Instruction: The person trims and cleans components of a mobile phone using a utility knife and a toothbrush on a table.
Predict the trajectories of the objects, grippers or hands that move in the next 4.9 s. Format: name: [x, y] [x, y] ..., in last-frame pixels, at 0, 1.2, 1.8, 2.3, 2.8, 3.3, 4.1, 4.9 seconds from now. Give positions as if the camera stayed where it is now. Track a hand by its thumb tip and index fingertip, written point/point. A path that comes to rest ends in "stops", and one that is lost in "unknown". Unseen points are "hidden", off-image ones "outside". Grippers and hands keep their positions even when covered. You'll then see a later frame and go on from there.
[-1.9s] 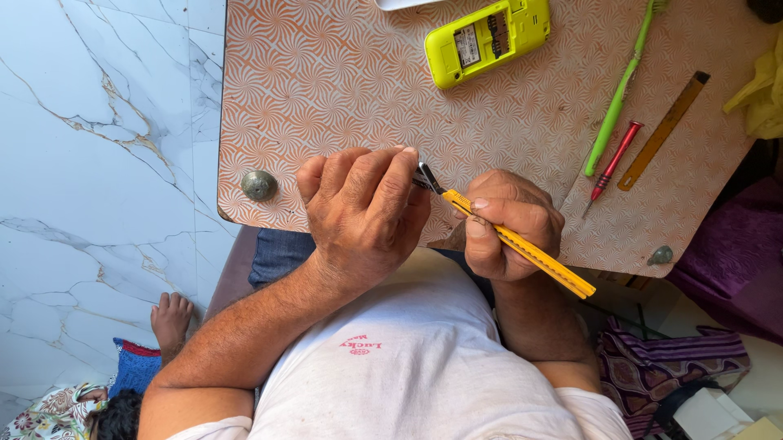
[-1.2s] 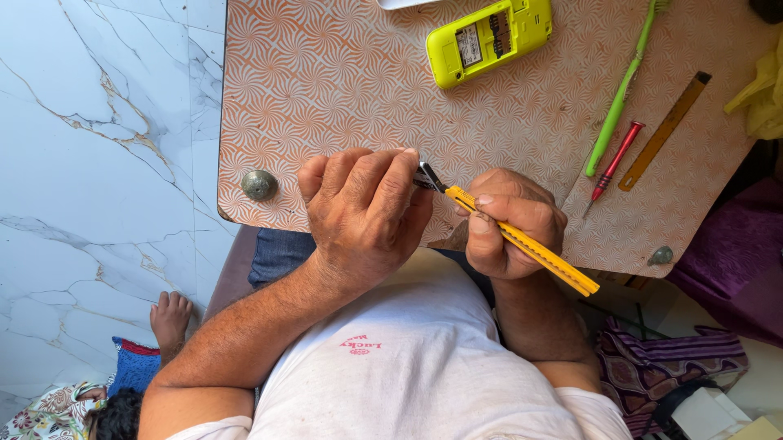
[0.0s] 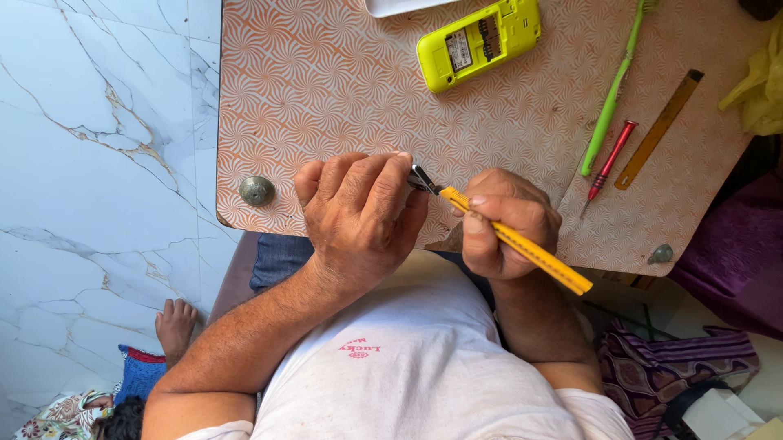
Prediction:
yellow utility knife: [515, 238] [436, 230] [494, 233] [497, 237] [489, 230] [497, 228] [483, 227] [487, 227]
small dark phone battery: [418, 181] [382, 165] [395, 173] [394, 169] [393, 167] stops
left hand: [420, 188]/[405, 153] [402, 183]/[378, 163] [400, 177]/[398, 146] [404, 173]/[390, 137] [405, 171]/[389, 136] [404, 173]/[389, 132] stops
right hand: [472, 209]/[485, 201] [416, 216]/[447, 207] [457, 206]/[473, 204] [460, 204]/[474, 199] [449, 198]/[462, 194] [459, 198]/[471, 192] [442, 195]/[459, 190] [452, 195]/[463, 189]

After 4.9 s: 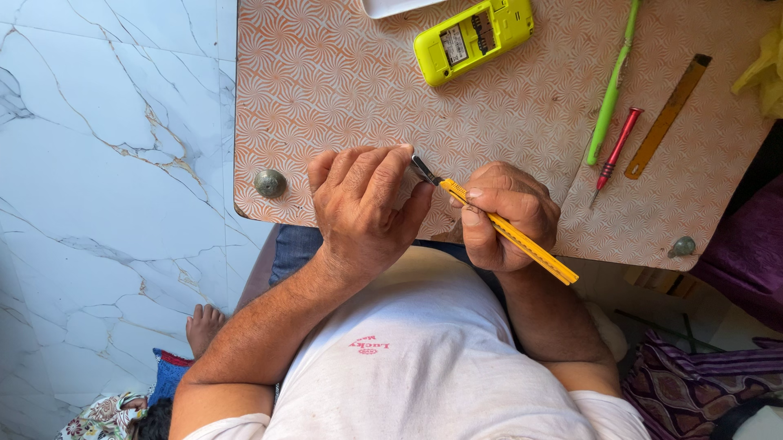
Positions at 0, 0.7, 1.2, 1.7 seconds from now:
yellow utility knife: [507, 229] [505, 229] [487, 197] [468, 163]
left hand: [431, 182]/[408, 144] [423, 178]/[406, 143] [424, 194]/[418, 154] [427, 196]/[417, 165]
right hand: [471, 201]/[481, 194] [471, 201]/[483, 192] [431, 193]/[463, 169] [554, 123]/[574, 96]

